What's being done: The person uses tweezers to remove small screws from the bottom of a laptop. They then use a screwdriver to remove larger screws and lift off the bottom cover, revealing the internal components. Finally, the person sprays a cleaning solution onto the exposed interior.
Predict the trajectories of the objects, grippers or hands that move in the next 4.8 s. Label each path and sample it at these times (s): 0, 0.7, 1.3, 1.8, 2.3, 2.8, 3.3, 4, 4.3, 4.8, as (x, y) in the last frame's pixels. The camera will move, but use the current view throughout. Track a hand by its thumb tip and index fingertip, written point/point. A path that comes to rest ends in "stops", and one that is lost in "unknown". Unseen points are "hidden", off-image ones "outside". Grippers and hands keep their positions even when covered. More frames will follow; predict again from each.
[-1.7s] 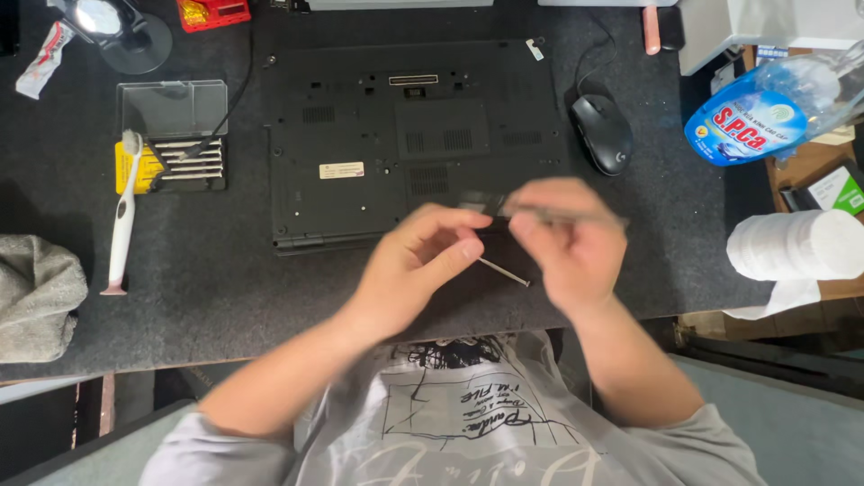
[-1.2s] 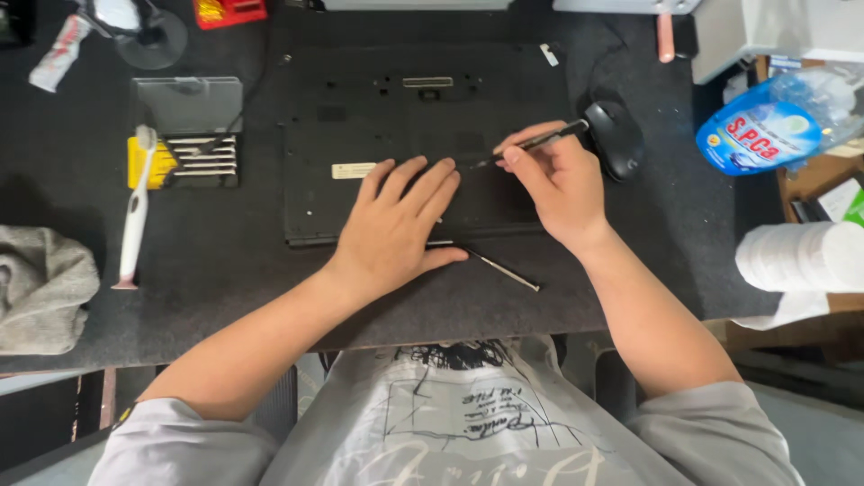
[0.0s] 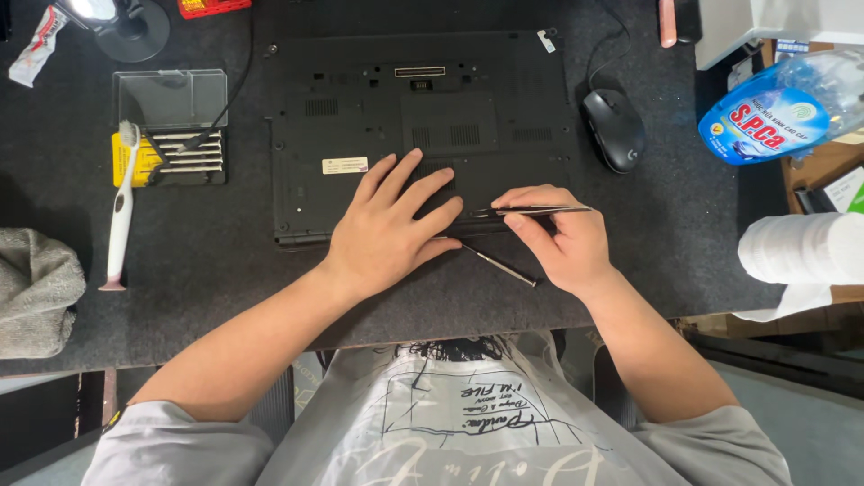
black tweezers: (533, 211) (530, 214) (532, 212) (528, 237) (519, 252) (526, 242) (528, 239) (527, 245) (524, 243) (517, 253)
right hand: (510, 212)/(512, 203) (505, 214)/(507, 206) (510, 212)/(510, 204) (502, 234)/(510, 225) (494, 244)/(504, 242) (500, 238)/(511, 230) (505, 236)/(514, 230) (502, 242)/(514, 234) (498, 240)/(510, 232) (487, 240)/(497, 242)

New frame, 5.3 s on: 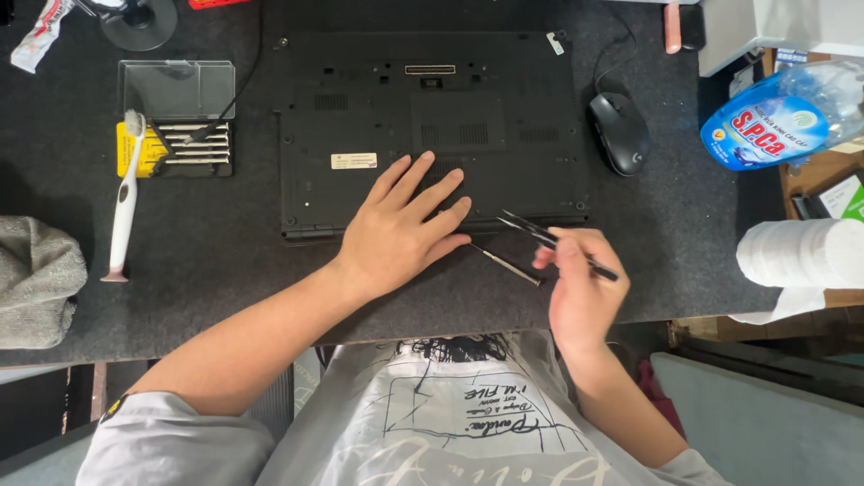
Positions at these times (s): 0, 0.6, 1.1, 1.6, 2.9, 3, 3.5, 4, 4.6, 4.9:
black tweezers: (558, 244) (543, 249) (530, 250) (519, 248) (508, 240) (507, 240) (507, 240) (506, 239) (518, 247) (513, 244)
right hand: (561, 238)/(555, 237) (531, 250)/(545, 234) (526, 252)/(532, 245) (517, 248)/(521, 243) stops

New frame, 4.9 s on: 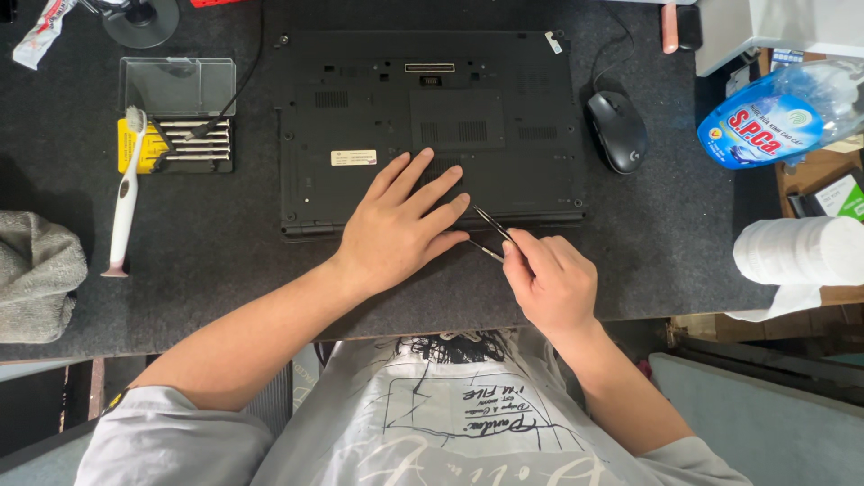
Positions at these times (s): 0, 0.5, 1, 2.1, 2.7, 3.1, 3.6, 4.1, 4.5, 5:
black tweezers: (512, 240) (504, 235) (504, 235) (509, 237) (509, 237) (547, 243) (570, 239) (647, 232) (643, 232) (630, 226)
left hand: (467, 232)/(467, 200) (467, 232)/(469, 199) (468, 231)/(469, 199) (468, 232)/(468, 199) (468, 232)/(467, 198) (476, 211)/(475, 203) (478, 206)/(470, 203) (468, 217)/(472, 199) (474, 215)/(473, 201) (479, 213)/(481, 199)
right hand: (510, 242)/(513, 238) (512, 244)/(510, 239) (509, 244)/(508, 238) (515, 245)/(513, 239) (517, 243)/(515, 239) (539, 241)/(542, 230) (561, 238)/(567, 226) (634, 231)/(647, 225) (630, 233)/(642, 226) (568, 258)/(587, 230)

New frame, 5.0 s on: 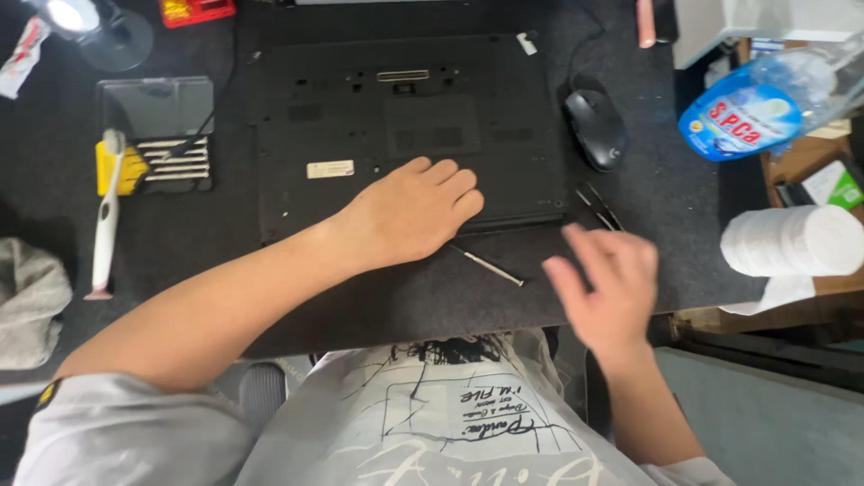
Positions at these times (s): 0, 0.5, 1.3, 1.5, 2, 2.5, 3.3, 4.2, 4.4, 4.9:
small silver precision screwdriver: (487, 265) (513, 243) (498, 210) (497, 209) (497, 210) hidden hidden hidden hidden hidden
left hand: (459, 218)/(460, 204) (435, 207)/(425, 184) (437, 231)/(444, 214) (440, 227)/(442, 212) (445, 236)/(443, 214) (445, 239)/(440, 218) stops
right hand: (550, 258)/(567, 230) (518, 250)/(521, 242) (479, 205)/(485, 209) (479, 206)/(483, 208) (479, 207)/(482, 209) (464, 205)/(473, 206) (457, 206)/(447, 178) (452, 191)/(446, 174) (454, 208)/(442, 178) (460, 203)/(438, 180)

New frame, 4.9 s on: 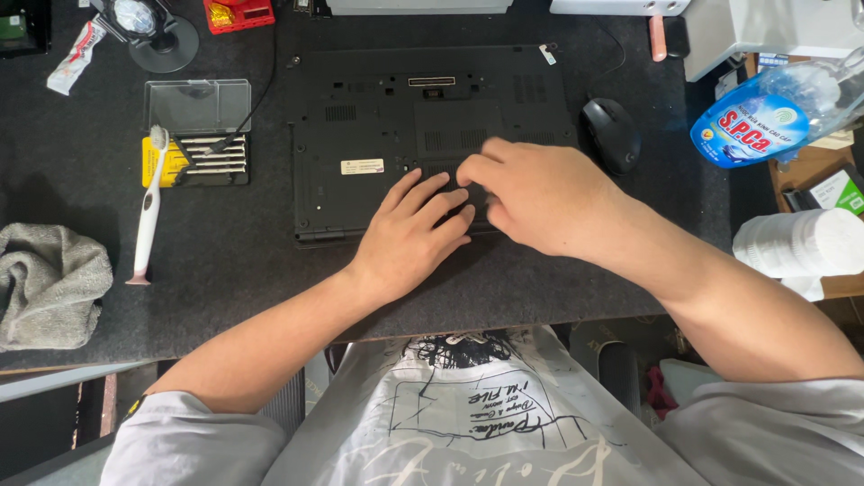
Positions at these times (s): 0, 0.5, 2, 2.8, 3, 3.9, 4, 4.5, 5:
left hand: (468, 235)/(465, 217) (470, 235)/(461, 219) (466, 238)/(467, 209) (477, 237)/(461, 176) stops
right hand: (490, 199)/(468, 178) (483, 191)/(472, 175) (490, 173)/(478, 168) (489, 134)/(490, 138) (486, 135)/(488, 139) (487, 148)/(479, 136) (471, 142)/(482, 127) (478, 149)/(468, 124) (494, 147)/(464, 129)

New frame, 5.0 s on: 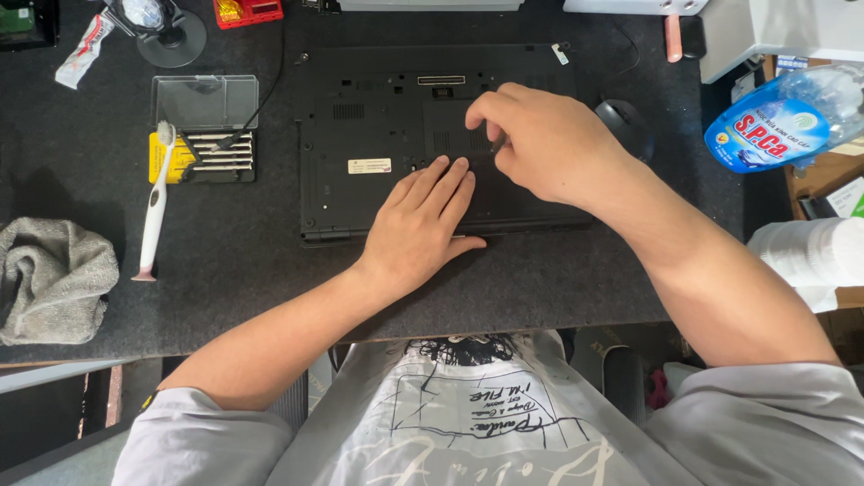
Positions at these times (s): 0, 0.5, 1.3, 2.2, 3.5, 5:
small silver precision screwdriver: (498, 142) hidden hidden hidden hidden (538, 251)
right hand: (504, 148)/(474, 129) (493, 128)/(481, 121) (503, 144)/(474, 122) (495, 135)/(477, 121) (478, 130)/(488, 129) (544, 256)/(541, 248)

